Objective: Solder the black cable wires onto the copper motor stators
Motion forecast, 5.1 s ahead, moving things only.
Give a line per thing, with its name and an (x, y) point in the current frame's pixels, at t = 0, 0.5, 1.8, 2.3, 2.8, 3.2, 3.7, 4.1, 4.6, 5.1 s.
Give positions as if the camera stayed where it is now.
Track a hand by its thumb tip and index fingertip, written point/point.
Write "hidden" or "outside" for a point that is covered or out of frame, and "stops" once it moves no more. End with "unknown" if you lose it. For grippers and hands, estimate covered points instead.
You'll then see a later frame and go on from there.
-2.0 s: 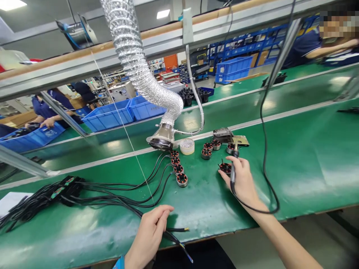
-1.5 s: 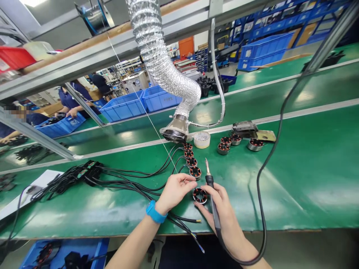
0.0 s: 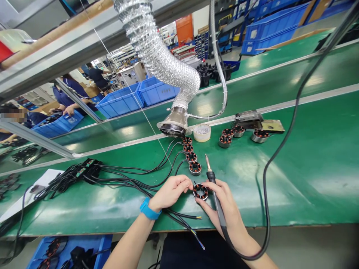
soldering iron: (217, 197) (217, 200) (213, 193) (207, 199) (206, 191) (209, 189) (219, 186) (230, 192) stops
copper motor stator: (200, 192) (201, 191) (193, 182) (193, 182) (194, 184) stops
left hand: (192, 181)/(192, 191) (194, 185)/(196, 198) (190, 194)/(191, 196) (185, 185)/(185, 189) (190, 192)/(192, 192) (190, 190)/(189, 195) (182, 176)/(183, 178) stops
right hand: (201, 196)/(203, 184) (201, 195)/(203, 183) (196, 191)/(200, 184) (190, 190)/(196, 189) (190, 186)/(191, 180) (194, 186)/(197, 180) (206, 175)/(203, 168) (217, 179)/(208, 182) stops

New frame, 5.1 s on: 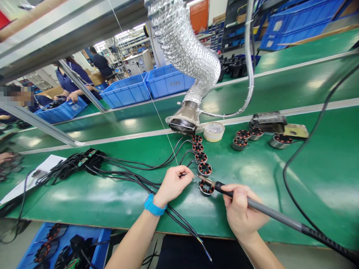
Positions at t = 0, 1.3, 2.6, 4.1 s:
soldering iron: (251, 203) (254, 204) (213, 190) (256, 218)
right hand: (236, 187)/(223, 189) (238, 186)/(224, 188) (203, 182)/(198, 172) (239, 200)/(229, 199)

